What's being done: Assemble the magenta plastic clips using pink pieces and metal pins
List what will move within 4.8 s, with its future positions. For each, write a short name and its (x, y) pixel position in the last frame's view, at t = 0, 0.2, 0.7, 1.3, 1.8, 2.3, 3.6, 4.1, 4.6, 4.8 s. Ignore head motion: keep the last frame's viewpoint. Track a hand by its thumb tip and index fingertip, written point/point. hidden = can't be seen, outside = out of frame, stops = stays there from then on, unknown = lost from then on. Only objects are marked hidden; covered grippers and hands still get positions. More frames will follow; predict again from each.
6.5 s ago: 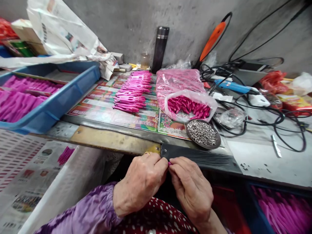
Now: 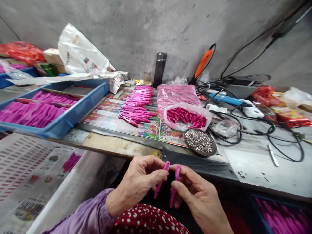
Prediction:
pink plastic clip arm: (162, 179) (161, 180) (157, 178) (159, 169) (166, 133) (169, 129) (165, 148) (163, 149) (160, 148) (160, 149)
pink plastic clip arm: (175, 186) (165, 182) (161, 180) (162, 171) (169, 134) (172, 130) (168, 149) (167, 150) (167, 163) (165, 165)
left hand: (172, 172)/(168, 174) (172, 172)/(168, 176) (167, 169)/(164, 175) (166, 160)/(165, 165) (174, 125)/(172, 129) (179, 121)/(175, 125) (175, 138)/(168, 142) (173, 139)/(167, 142) (169, 137)/(163, 142) (169, 139)/(162, 143)
right hand: (171, 180)/(166, 169) (162, 179)/(159, 165) (158, 177)/(156, 163) (159, 168)/(157, 153) (165, 133)/(163, 124) (168, 128)/(165, 120) (163, 144)/(162, 138) (162, 144)/(162, 138) (162, 159)/(164, 148) (161, 161)/(163, 150)

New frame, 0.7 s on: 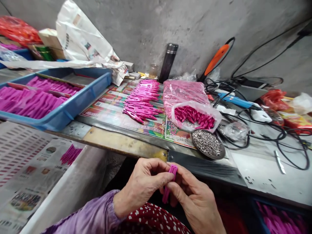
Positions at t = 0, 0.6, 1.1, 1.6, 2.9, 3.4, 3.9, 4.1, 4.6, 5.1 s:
pink plastic clip arm: (168, 183) (169, 173) (181, 135) (184, 130) (175, 149) (173, 150) (170, 149) (170, 150) (169, 151) (172, 164)
pink plastic clip arm: (171, 184) (172, 175) (184, 136) (186, 132) (177, 151) (176, 152) (176, 166) (174, 167) (179, 168) (179, 166)
left hand: (180, 175)/(174, 179) (179, 165)/(175, 168) (193, 127)/(188, 131) (197, 122)/(191, 126) (189, 141)/(178, 143) (186, 141)/(176, 143) (183, 139)/(172, 142) (183, 141)/(172, 143) (183, 141)/(172, 144) (185, 155)/(178, 158)
right hand: (168, 181)/(163, 165) (169, 171)/(166, 155) (180, 134)/(176, 124) (182, 129)/(178, 119) (173, 145)/(170, 138) (171, 145)/(170, 138) (172, 161)/(173, 148) (170, 163)/(172, 151) (175, 162)/(176, 151) (177, 160)/(176, 147)

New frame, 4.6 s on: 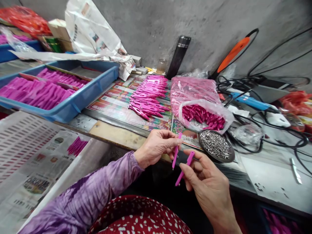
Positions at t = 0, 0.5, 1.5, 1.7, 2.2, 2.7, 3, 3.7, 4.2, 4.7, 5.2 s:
pink plastic clip arm: (176, 151) (179, 164) (181, 169) (181, 169) (178, 170) (185, 154) (176, 150) (173, 144) (177, 152) (183, 170) (182, 176)
pink plastic clip arm: (185, 168) (185, 166) (183, 170) (182, 170) (180, 172) (186, 156) (178, 152) (174, 146) (178, 154) (184, 173) (184, 179)
shiny magenta clip tip: hidden hidden hidden hidden hidden hidden hidden hidden (208, 144) (205, 173) (204, 178)
left hand: (193, 141)/(179, 143) (193, 156)/(185, 158) (197, 161)/(186, 163) (196, 161)/(184, 163) (195, 173)/(188, 172) (186, 158)/(187, 159) (178, 152)/(180, 153) (173, 145)/(177, 146) (177, 153)/(181, 154) (183, 172)/(188, 174) (182, 180)/(189, 180)
right hand: (181, 162)/(183, 151) (183, 160)/(183, 146) (180, 165)/(176, 149) (180, 165)/(176, 149) (190, 164)/(185, 163) (196, 149)/(192, 153) (209, 124)/(204, 126) (200, 120)/(203, 122) (207, 144)/(204, 143) (199, 173)/(199, 167) (199, 179)/(199, 174)

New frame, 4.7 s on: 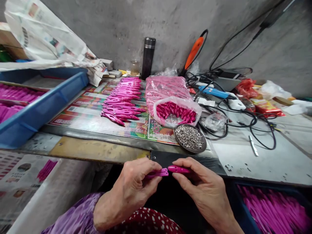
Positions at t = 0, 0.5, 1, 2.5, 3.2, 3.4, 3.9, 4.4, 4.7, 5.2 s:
pink plastic clip arm: (158, 172) (159, 178) (156, 183) (150, 199) (149, 202) (149, 202) (159, 190) hidden hidden hidden
pink plastic clip arm: (159, 175) (161, 181) (157, 185) hidden hidden hidden hidden hidden hidden hidden
shiny magenta clip tip: (178, 170) (179, 175) (175, 180) (163, 197) (160, 201) (160, 201) (168, 190) (163, 178) stops
left hand: (159, 174)/(163, 175) (160, 182)/(165, 181) (157, 185)/(161, 185) (154, 197)/(154, 199) (155, 203)/(154, 203) (155, 202)/(155, 202) (158, 190)/(160, 192) (153, 176)/(159, 178) stops
right hand: (173, 171)/(172, 166) (175, 177)/(174, 172) (172, 183)/(170, 177) (159, 199)/(158, 193) (159, 203)/(156, 200) (159, 203)/(157, 200) (172, 189)/(169, 181) (194, 151)/(192, 148) (191, 150)/(189, 146) (192, 149)/(189, 150)

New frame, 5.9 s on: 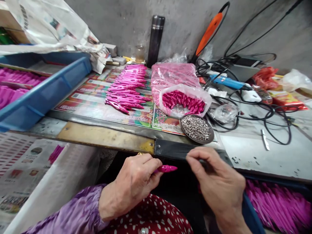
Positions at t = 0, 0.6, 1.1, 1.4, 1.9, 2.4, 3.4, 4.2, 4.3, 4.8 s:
shiny magenta clip tip: (168, 168) (166, 172) (170, 169) (172, 167) (177, 164) (167, 160) (166, 163) (165, 168) (165, 168) (163, 165)
left hand: (158, 169)/(161, 171) (160, 171)/(161, 176) (156, 168)/(161, 176) (159, 169)/(163, 176) (166, 164)/(170, 165) (159, 158)/(162, 160) (156, 164)/(159, 164) (159, 170)/(158, 175) (159, 170)/(158, 174) (155, 166)/(158, 171)
right hand: (190, 155)/(189, 158) (171, 167)/(171, 173) (171, 174)/(164, 168) (172, 169)/(166, 172) (189, 154)/(186, 153) (196, 138)/(196, 136) (199, 138)/(195, 141) (172, 166)/(170, 173) (172, 167)/(169, 174) (167, 171)/(161, 167)

